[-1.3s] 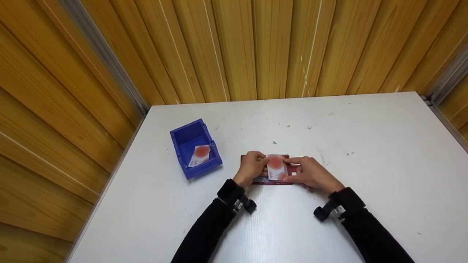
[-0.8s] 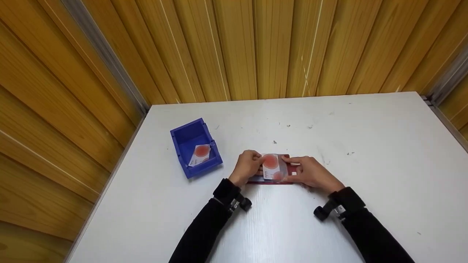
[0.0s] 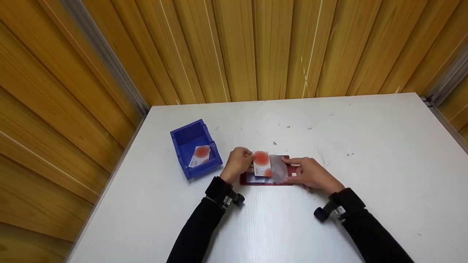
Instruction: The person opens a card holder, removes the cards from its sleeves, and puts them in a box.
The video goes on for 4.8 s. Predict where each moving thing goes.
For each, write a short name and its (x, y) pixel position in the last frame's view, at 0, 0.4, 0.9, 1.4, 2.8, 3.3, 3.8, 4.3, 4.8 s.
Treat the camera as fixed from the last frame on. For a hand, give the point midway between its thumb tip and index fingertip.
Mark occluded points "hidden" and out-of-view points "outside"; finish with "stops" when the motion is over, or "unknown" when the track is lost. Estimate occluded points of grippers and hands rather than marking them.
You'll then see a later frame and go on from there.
white card with red circles: (262, 164) (262, 160) (254, 152) (235, 140) (188, 137) (195, 145) (202, 150) (205, 151) (206, 151)
left hand: (259, 160) (259, 156) (250, 149) (229, 138) (181, 136) (191, 144) (201, 146) (204, 150) (206, 151)

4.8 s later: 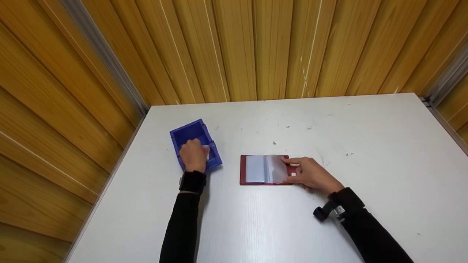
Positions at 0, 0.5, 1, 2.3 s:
left hand: (205, 151) (203, 139) (260, 155) (268, 170)

